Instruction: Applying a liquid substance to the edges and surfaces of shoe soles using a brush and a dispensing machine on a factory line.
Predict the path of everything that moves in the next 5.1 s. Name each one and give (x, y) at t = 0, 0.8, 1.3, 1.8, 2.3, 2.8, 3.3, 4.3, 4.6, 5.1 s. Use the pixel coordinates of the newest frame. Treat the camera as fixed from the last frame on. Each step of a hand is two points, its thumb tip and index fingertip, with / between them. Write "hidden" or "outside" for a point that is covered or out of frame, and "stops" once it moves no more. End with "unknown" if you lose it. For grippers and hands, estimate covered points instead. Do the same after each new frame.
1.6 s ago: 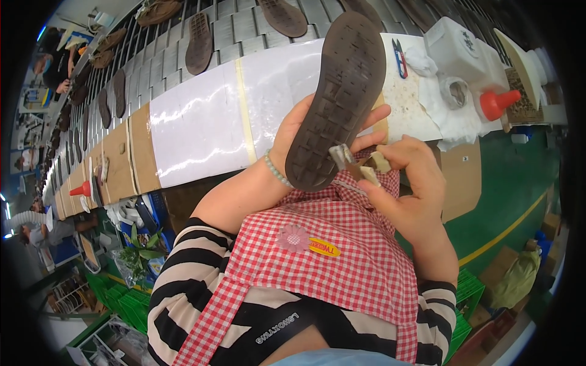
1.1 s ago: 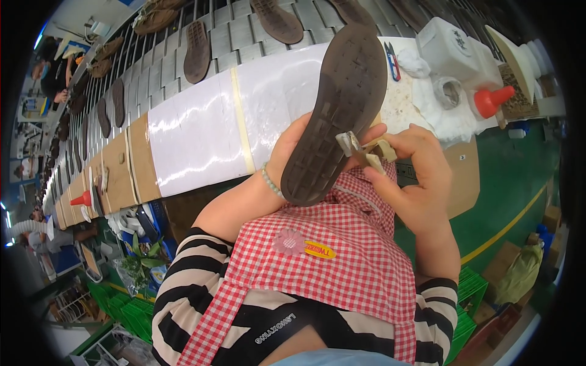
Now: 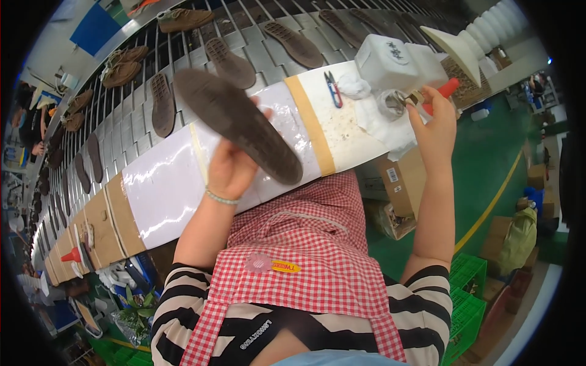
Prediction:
small glue brush with taped handle: (408, 100) (408, 113) (281, 173) (268, 194) (274, 218) (280, 199) (279, 214) (298, 178) (307, 162) (311, 149)
brown rubber shoe sole: (238, 124) (244, 166) (267, 149) (271, 150) (266, 154) (271, 154) (262, 150) (257, 140) (268, 140) (277, 147)
left hand: (227, 126)/(246, 99) (205, 157)/(248, 147) (248, 141)/(282, 126) (257, 143)/(288, 129) (256, 146)/(285, 132) (258, 143)/(287, 131) (251, 136)/(279, 121) (247, 140)/(275, 118) (268, 148)/(282, 127) (305, 173)/(296, 145)
right hand: (410, 107)/(420, 91) (411, 115)/(420, 104) (304, 182)/(296, 151) (293, 202)/(274, 183) (297, 220)/(276, 205) (304, 208)/(282, 193) (304, 218)/(281, 201) (310, 189)/(314, 159) (317, 177)/(325, 147) (323, 160)/(333, 132)

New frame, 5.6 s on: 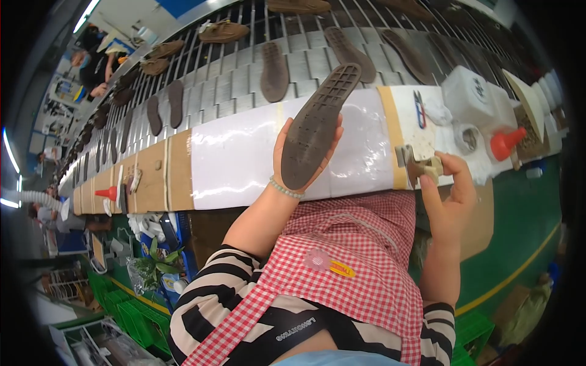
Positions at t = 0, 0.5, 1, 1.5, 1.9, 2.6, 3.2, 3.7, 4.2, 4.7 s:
small glue brush with taped handle: (417, 165) (359, 166) (358, 178) (351, 183) (343, 176) (506, 158) (479, 147) (497, 153) (420, 164) (374, 223)
brown rubber shoe sole: (317, 124) (251, 102) (233, 78) (248, 78) stops
brown rubber shoe sole: (176, 104) (176, 104) (176, 104) (188, 97) (184, 80) (348, 117) (367, 146) (396, 178) (404, 189) (397, 185)
left hand: (294, 116)/(327, 106) (238, 107)/(260, 88) (222, 82)/(228, 76) (193, 112)/(182, 110) (175, 97)/(194, 77) (287, 113)/(332, 99) (306, 135)/(345, 123) (356, 154)/(390, 152) (368, 175)/(400, 179) (369, 164)/(399, 165)
right hand: (422, 179)/(438, 155) (366, 174)/(372, 155) (360, 180)/(361, 163) (357, 189)/(357, 171) (351, 181)/(351, 163) (502, 165)/(513, 152) (481, 154)/(486, 139) (500, 166)/(507, 149) (435, 183)/(436, 156) (393, 232)/(387, 211)

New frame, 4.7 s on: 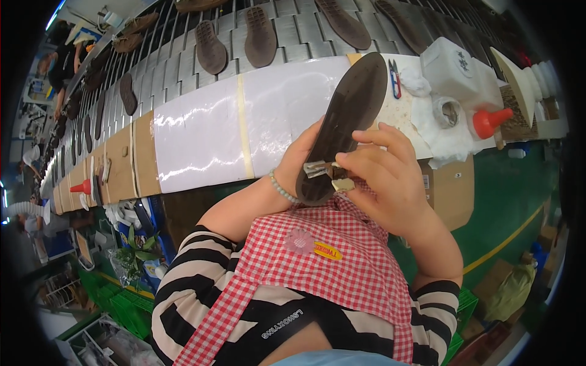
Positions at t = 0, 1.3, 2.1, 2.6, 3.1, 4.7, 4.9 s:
small glue brush with taped handle: (331, 173) (342, 188) (358, 171) (383, 149) (427, 118) (339, 155) (323, 181)
brown rubber shoe sole: (343, 128) (323, 120) (334, 138) (346, 141) (359, 137) (339, 125) (336, 127)
left hand: (327, 117)/(357, 118) (308, 98)/(350, 91) (314, 115)/(360, 115) (322, 126)/(363, 122) (330, 122)/(373, 128) (321, 112)/(358, 111) (319, 112)/(358, 115)
right hand: (353, 182)/(342, 160) (348, 205)/(362, 172) (364, 184)/(379, 158) (387, 164)/(407, 141) (432, 132)/(447, 112) (356, 171)/(354, 144) (345, 187)/(334, 165)

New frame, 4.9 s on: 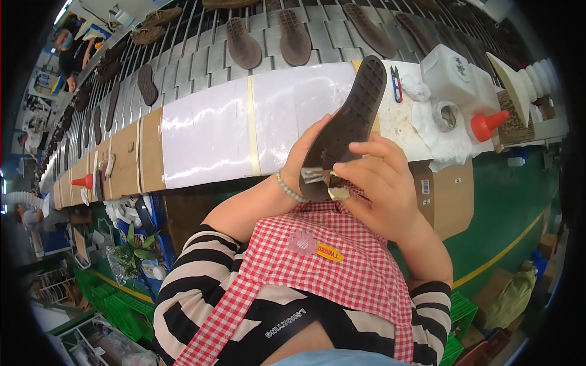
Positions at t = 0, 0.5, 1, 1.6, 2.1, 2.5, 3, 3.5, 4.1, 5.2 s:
small glue brush with taped handle: (331, 180) (331, 180) (335, 198) (365, 182) (372, 165) (376, 160) (402, 129) (349, 142) (344, 146) (400, 145)
brown rubber shoe sole: (344, 128) (348, 136) (351, 144) (347, 137) (342, 118) (345, 121) (338, 127) (347, 127) (221, 64) (207, 57)
brown rubber shoe sole: (147, 84) (147, 84) (147, 84) (147, 84) (147, 84) (147, 84) (147, 84) (147, 84) (147, 84) (130, 81)
left hand: (327, 116)/(364, 119) (331, 117)/(363, 123) (337, 124)/(367, 129) (331, 115)/(372, 124) (316, 101)/(367, 106) (321, 107)/(365, 110) (315, 112)/(360, 117) (327, 120)/(364, 124) (199, 59)/(217, 49) (169, 69)/(196, 35)
right hand: (351, 187)/(342, 164) (348, 196)/(338, 174) (357, 202)/(342, 188) (378, 198)/(375, 173) (373, 182)/(389, 157) (385, 172)/(402, 146) (397, 151)/(417, 127) (361, 153)/(366, 122) (350, 154)/(352, 134) (409, 160)/(414, 137)

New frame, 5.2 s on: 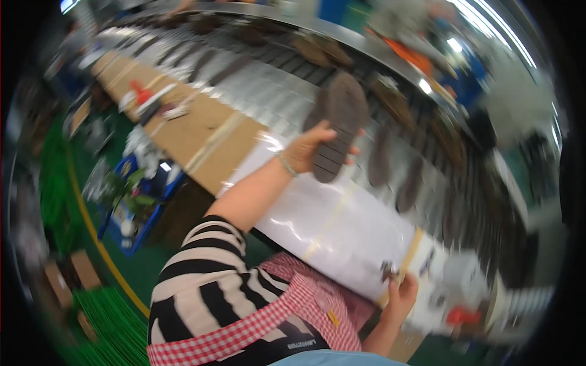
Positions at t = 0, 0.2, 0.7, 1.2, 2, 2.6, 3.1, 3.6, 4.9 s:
small glue brush with taped handle: (392, 273) (435, 297) (441, 293) (445, 304) (426, 287) (391, 288) (354, 296) (344, 302) (377, 300)
brown rubber shoe sole: (340, 126) (366, 170) (370, 220) (373, 237) (378, 276) (377, 276) (380, 271) (376, 275) (378, 268)
left hand: (332, 127)/(353, 120) (345, 149)/(377, 165) (355, 207)/(381, 223) (372, 222)/(390, 233) (370, 264)/(384, 284) (367, 267)/(379, 285) (374, 261)/(387, 273) (372, 263)/(387, 278) (373, 257)/(391, 273)
right hand: (391, 284)/(403, 273) (430, 305)/(444, 300) (441, 298)/(450, 291) (448, 298)/(455, 297) (425, 303)/(445, 286) (392, 302)/(406, 285) (359, 310)/(370, 293) (349, 322)/(351, 308) (373, 312)/(397, 303)

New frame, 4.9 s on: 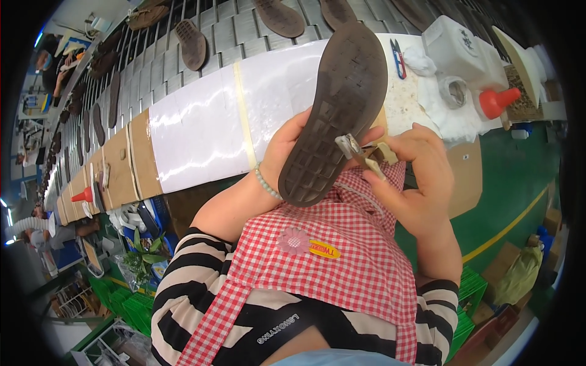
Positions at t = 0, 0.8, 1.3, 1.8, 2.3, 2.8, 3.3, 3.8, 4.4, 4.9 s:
small glue brush with taped handle: (365, 154) (477, 91) (460, 93) (449, 100) (335, 152) (332, 163) (331, 174) (350, 165) (366, 148) (376, 135)
brown rubber shoe sole: (333, 114) (296, 64) (289, 117) (324, 104) (339, 106) (337, 111) (339, 115) (342, 122) (334, 97) (345, 98)
left hand: (319, 106)/(360, 105) (280, 67)/(307, 45) (259, 94)/(305, 89) (299, 82)/(340, 76) (322, 91)/(355, 79) (320, 87)/(354, 84) (332, 94)/(359, 91) (343, 101)/(366, 97) (318, 76)/(358, 69) (332, 99)/(363, 85)
right hand: (376, 169)/(392, 141) (476, 100)/(489, 87) (463, 98)/(470, 85) (455, 119)/(467, 89) (363, 161)/(351, 135) (356, 174)/(342, 152) (357, 180)/(343, 165) (378, 185)/(361, 171) (373, 165)/(387, 136) (384, 154)/(400, 124)

